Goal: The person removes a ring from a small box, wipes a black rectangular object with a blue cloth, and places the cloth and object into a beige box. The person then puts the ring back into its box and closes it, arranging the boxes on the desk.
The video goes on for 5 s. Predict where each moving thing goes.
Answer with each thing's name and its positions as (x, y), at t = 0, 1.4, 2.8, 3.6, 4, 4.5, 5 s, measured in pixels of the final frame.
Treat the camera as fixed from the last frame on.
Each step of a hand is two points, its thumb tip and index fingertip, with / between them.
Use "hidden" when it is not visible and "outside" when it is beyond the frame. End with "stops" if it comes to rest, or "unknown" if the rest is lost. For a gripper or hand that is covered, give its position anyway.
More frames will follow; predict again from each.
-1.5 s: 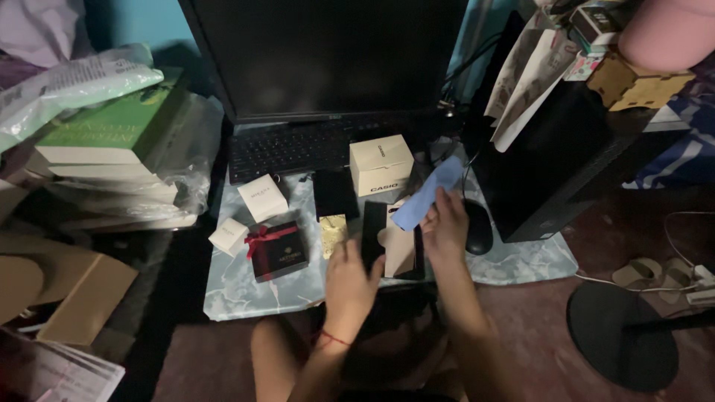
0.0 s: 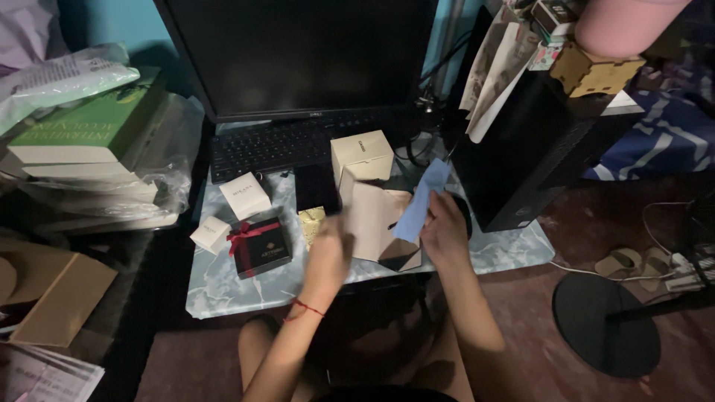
blue cloth: (421, 202) (353, 243) (372, 229) hidden hidden hidden hidden
long black case with flap: (382, 227) (361, 222) (373, 227) (385, 234) (390, 236) (387, 236) (384, 234)
left hand: (349, 235)/(344, 219) (332, 189)/(320, 170) (341, 208)/(340, 203) (360, 266)/(362, 251) (360, 275)/(367, 259) (347, 278)/(367, 262) (367, 265)/(358, 254)
right hand: (435, 195)/(426, 190) (364, 245)/(365, 237) (393, 240)/(402, 214) (397, 239)/(410, 210) (415, 247)/(407, 207) (430, 236)/(412, 207) (403, 253)/(399, 202)

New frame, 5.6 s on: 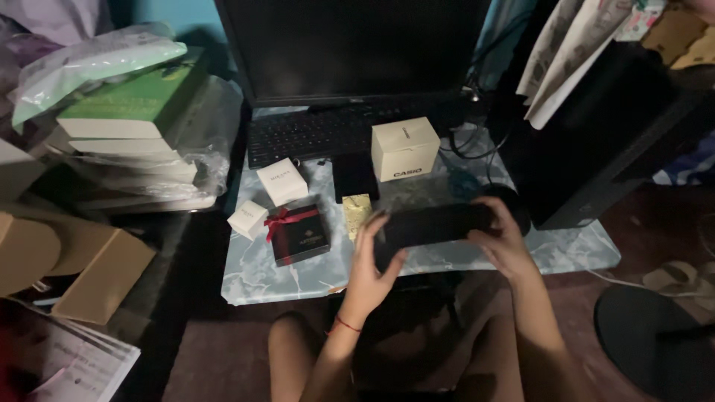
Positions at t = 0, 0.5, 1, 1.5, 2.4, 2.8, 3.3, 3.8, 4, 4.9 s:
long black case with flap: (433, 227) (426, 208) (407, 230) (393, 223) stops
small gold gift box: (356, 213) (359, 212) (345, 206) (356, 208) (387, 175) (332, 207) (335, 208) (345, 218) (349, 222) hidden
black pouch with gold logo: (354, 175) (354, 175) (354, 175) (354, 175) (354, 175) (354, 175) (348, 167) (364, 177) (352, 186) (332, 209)
left hand: (402, 251)/(382, 216) (378, 235)/(355, 204) (358, 221)/(330, 200) (366, 227)/(348, 200) (367, 226)/(329, 194) (345, 222)/(325, 196) (344, 228)/(328, 198) (348, 215)/(323, 195) (345, 195)/(315, 168) (393, 243)/(360, 187)
right hand: (468, 233)/(475, 204) (451, 222)/(462, 206) (436, 230)/(433, 212) (402, 201)/(399, 183) (394, 164)/(397, 159) (355, 184)/(357, 175) (364, 183)/(359, 166) (392, 177)/(388, 155) (398, 175)/(390, 154) (469, 179)/(363, 207)

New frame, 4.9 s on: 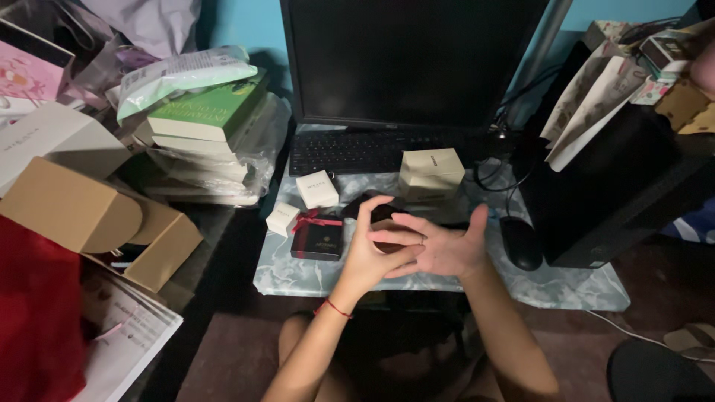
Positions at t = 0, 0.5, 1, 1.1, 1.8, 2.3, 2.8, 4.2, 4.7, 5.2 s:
left hand: (416, 252)/(392, 200) (400, 252)/(374, 202) (391, 250)/(366, 203) (389, 251)/(369, 207) (394, 262)/(397, 247) (392, 263)/(388, 246) (396, 261)/(389, 246) (398, 268)/(389, 247) (402, 265)/(408, 260) (417, 255)/(414, 257)
right hand: (488, 203)/(393, 217) (475, 209)/(379, 223) (468, 209)/(376, 224) (467, 211)/(374, 225) (463, 234)/(375, 233) (455, 249)/(374, 237) (446, 270)/(366, 247) (437, 297)/(364, 254) (459, 308)/(383, 263) (451, 318)/(385, 259)

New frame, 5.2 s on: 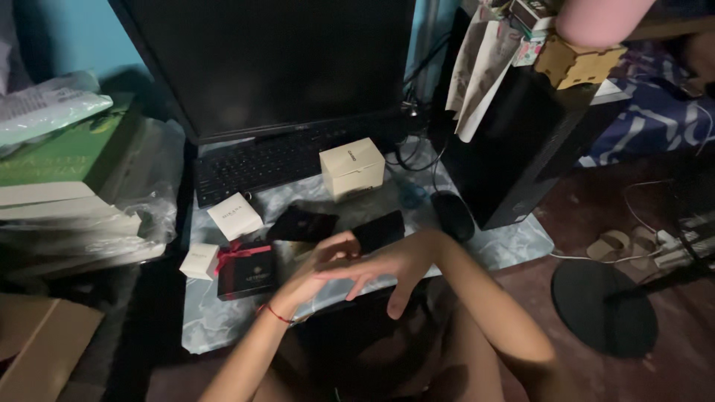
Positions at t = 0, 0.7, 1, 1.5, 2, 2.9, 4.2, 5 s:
left hand: (352, 258)/(351, 259) (352, 255)/(348, 264) (349, 262)/(345, 262) (332, 278)/(330, 270) (333, 284)/(331, 276) (337, 284)/(324, 264) (316, 279)/(303, 263) (322, 267)/(312, 253)
right hand: (395, 319)/(319, 272) (404, 308)/(322, 279) (396, 317)/(316, 286) (389, 325)/(313, 307) (381, 339)/(313, 319) (406, 270)/(314, 272) (375, 287)/(350, 309) (368, 314)/(333, 316)

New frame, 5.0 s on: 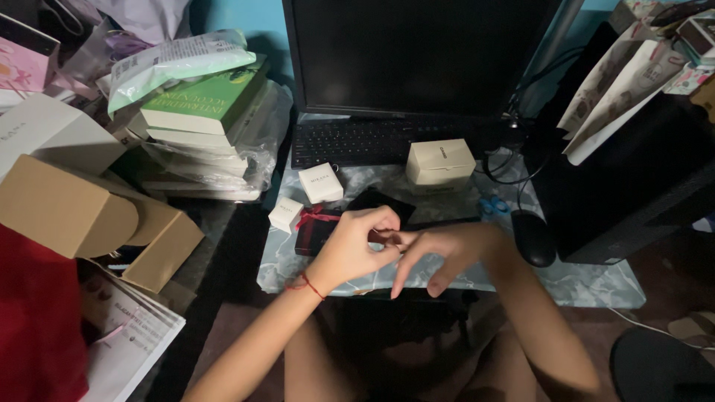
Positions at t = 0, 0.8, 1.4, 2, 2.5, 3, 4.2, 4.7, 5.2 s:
left hand: (398, 248)/(392, 233) (392, 258)/(392, 243) (391, 261)/(390, 253) (397, 261)/(389, 247) (390, 253)/(388, 241) (391, 261)/(372, 249) (379, 248)/(378, 235) (368, 247)/(371, 238) (375, 245)/(375, 236)
right hand: (438, 302)/(398, 296) (439, 310)/(393, 305) (433, 320)/(389, 309) (423, 319)/(385, 302) (417, 313)/(388, 302) (432, 314)/(396, 305) (405, 307)/(378, 299) (399, 307)/(375, 302) (400, 296)/(368, 285)

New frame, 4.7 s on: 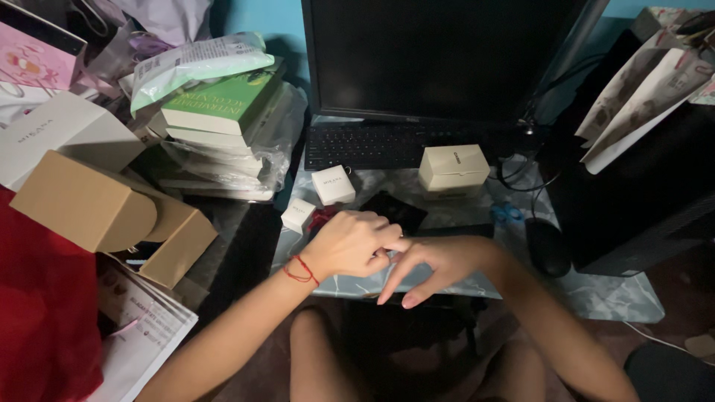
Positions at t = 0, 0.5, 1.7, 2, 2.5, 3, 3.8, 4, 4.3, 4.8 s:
black pouch with gold logo: (393, 210) (393, 210) (393, 210) (393, 210) (393, 210) (393, 210) (395, 193) (413, 177) (425, 179) hidden
black gift box with red ribbon: (321, 222) (321, 222) (321, 222) (321, 222) (321, 222) (321, 222) (321, 222) (351, 237) (342, 239) (334, 238)
left hand: (379, 249)/(382, 240) (385, 247)/(386, 238) (392, 244)/(387, 235) (388, 237)/(393, 228) (381, 221)/(387, 207) (396, 219)/(394, 176) (368, 247)/(345, 222) (371, 252)/(348, 227) (359, 246)/(336, 215) (360, 266)/(320, 202)
right hand: (409, 309)/(385, 303) (410, 299)/(378, 287) (405, 288)/(395, 278) (406, 287)/(393, 277) (407, 255)/(398, 241) (395, 227)/(393, 208) (392, 212)/(399, 207) (414, 187)/(418, 177) (420, 189)/(426, 177) (366, 243)/(368, 226)

